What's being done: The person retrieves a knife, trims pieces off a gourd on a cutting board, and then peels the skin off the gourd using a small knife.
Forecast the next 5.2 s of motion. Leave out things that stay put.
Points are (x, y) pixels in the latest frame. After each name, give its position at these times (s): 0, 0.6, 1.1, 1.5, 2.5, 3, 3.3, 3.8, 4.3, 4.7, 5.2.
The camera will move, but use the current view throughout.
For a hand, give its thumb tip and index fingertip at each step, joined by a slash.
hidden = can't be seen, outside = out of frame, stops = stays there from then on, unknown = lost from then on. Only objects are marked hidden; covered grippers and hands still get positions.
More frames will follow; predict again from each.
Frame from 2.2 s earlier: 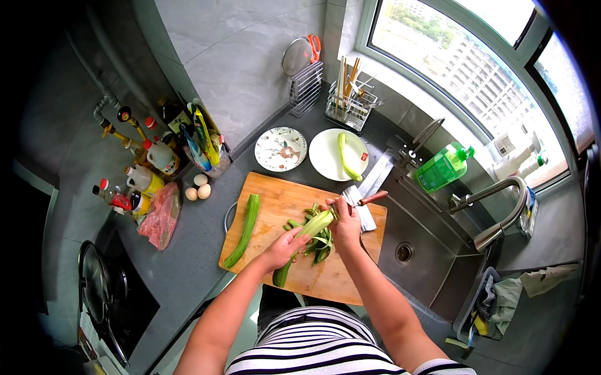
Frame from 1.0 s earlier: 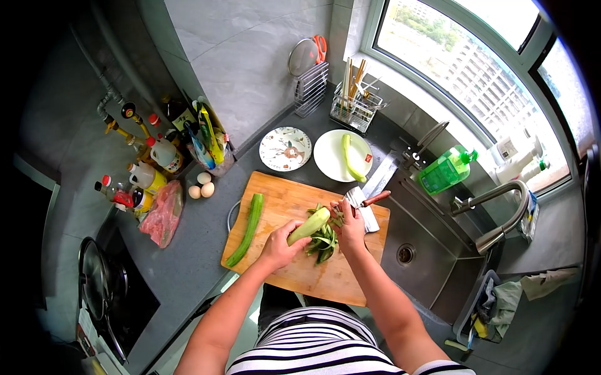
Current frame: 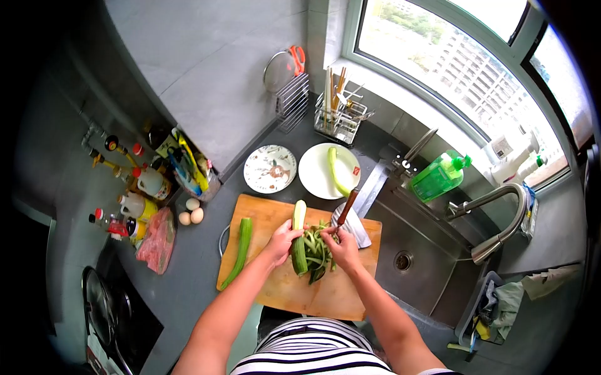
partly peeled long green gourd: (299, 236) (307, 211) (307, 252) (301, 264) (297, 260) (288, 262) (294, 268) (293, 265) (290, 257) (288, 257) (292, 266)
small peeling knife with wooden handle: (343, 217) (359, 215) (355, 211) (338, 216) (348, 226) (340, 228) (318, 228) (353, 210) (354, 216) (338, 220) (348, 209)
left hand: (302, 230)/(305, 223) (277, 193)/(311, 201) (316, 256)/(319, 240) (313, 268)/(314, 245) (297, 274)/(295, 245) (296, 265)/(293, 245) (305, 272)/(308, 250) (296, 279)/(298, 253) (292, 269)/(289, 241) (298, 262)/(301, 242) (298, 274)/(305, 253)
right hand: (325, 235)/(325, 233) (341, 232)/(337, 233) (336, 227)/(333, 226) (314, 230)/(313, 228) (313, 240)/(320, 234) (316, 241)/(320, 239) (295, 254)/(296, 249) (329, 217)/(326, 218) (321, 229)/(327, 224) (310, 239)/(313, 235) (320, 216)/(320, 214)

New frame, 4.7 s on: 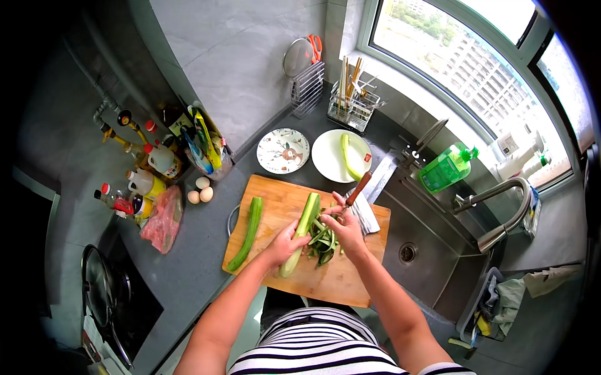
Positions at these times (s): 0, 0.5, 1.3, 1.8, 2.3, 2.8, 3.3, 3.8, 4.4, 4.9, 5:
small peeling knife with wooden handle: (351, 200) (361, 189) (341, 197) (374, 196) (339, 202) (368, 192) (351, 208) (338, 201) (362, 201) (333, 201) (336, 196)
left hand: (310, 239)/(313, 221) (310, 251)/(318, 231) (315, 247)/(318, 241) (310, 245)/(313, 241) (317, 242)/(320, 228) (312, 253)/(320, 232) (304, 246)/(306, 229) (318, 249)/(320, 219) (306, 237)/(312, 234) (304, 217)/(323, 213) (305, 219)/(322, 222)
right hand: (323, 217)/(325, 214) (334, 195)/(334, 193) (315, 213)/(316, 209) (349, 196)/(347, 197) (315, 219)/(314, 210) (342, 191)/(339, 192) (335, 215)/(338, 213) (311, 217)/(313, 212) (332, 213)/(331, 211) (306, 223)/(307, 218) (308, 218)/(310, 213)

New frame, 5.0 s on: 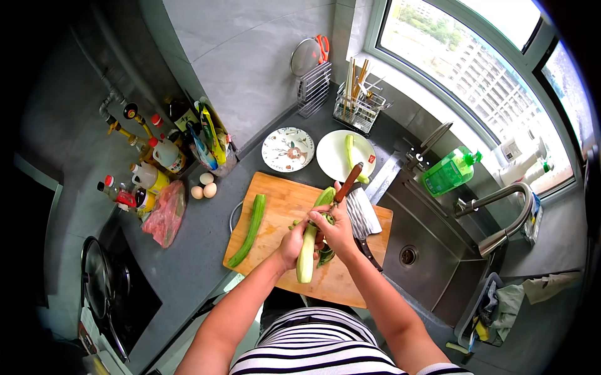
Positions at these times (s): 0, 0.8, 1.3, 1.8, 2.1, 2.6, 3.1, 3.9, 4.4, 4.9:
partly peeled long green gourd: (309, 235) (295, 236) (309, 242) (301, 239) (307, 235) (294, 226) (311, 232) (312, 245) (307, 234) (308, 241)
small peeling knife with wooden handle: (340, 195) (356, 205) (349, 190) (350, 201) (340, 202) (357, 197) (332, 198) (378, 185) (355, 198) (358, 181)
left hand: (308, 217)/(325, 221) (292, 221)/(305, 231) (310, 221)/(322, 239) (298, 220)/(312, 234) (304, 217)/(321, 223) (288, 207)/(299, 221) (307, 211)/(324, 224) (315, 231)/(321, 245) (300, 211)/(322, 217) (324, 238)/(323, 215)
right hand: (311, 216)/(313, 211) (337, 214)/(339, 212) (320, 205)/(320, 202) (338, 205)/(340, 203) (312, 223)/(310, 221) (330, 210)/(329, 208) (307, 224)/(307, 218) (352, 190)/(350, 190) (326, 213)/(324, 208) (331, 193)/(327, 193)

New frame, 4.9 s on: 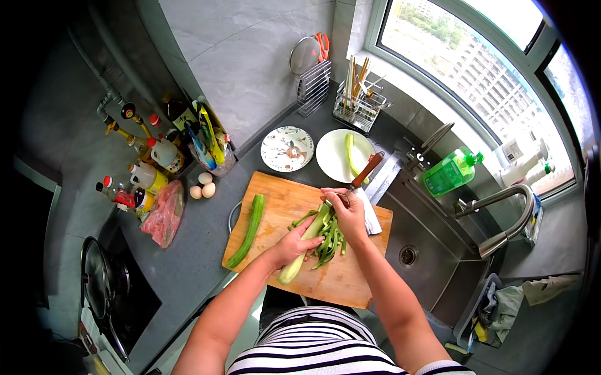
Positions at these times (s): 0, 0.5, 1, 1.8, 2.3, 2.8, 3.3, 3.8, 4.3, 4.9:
small peeling knife with wooden handle: (358, 182) (369, 189) (363, 201) (366, 189) (368, 194) (336, 204) (360, 183) (330, 207) (364, 198) (366, 199)
left hand: (323, 240)/(322, 216) (312, 242)/(311, 218) (310, 224)/(315, 225) (315, 249)/(313, 222) (310, 249)/(306, 216) (311, 248)/(315, 221) (305, 262)/(317, 232) (312, 252)/(316, 227) (308, 245)/(309, 223) (308, 234)/(308, 219)
right hand: (330, 194)/(326, 194) (344, 198)/(342, 199) (332, 211)/(331, 206) (339, 199)/(338, 198) (340, 201)/(337, 199) (309, 226)/(308, 222) (331, 195)/(329, 195) (305, 232)/(305, 225) (336, 208)/(334, 207) (333, 208)/(332, 203)

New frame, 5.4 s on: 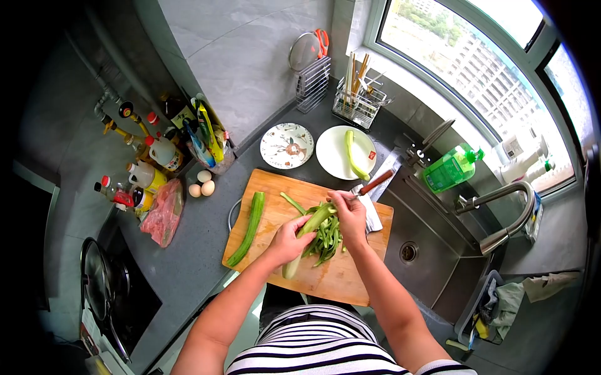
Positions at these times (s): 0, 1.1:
small peeling knife with wooden handle: (364, 190) (339, 201)
right hand: (334, 195)/(332, 194) (311, 221)/(311, 217)

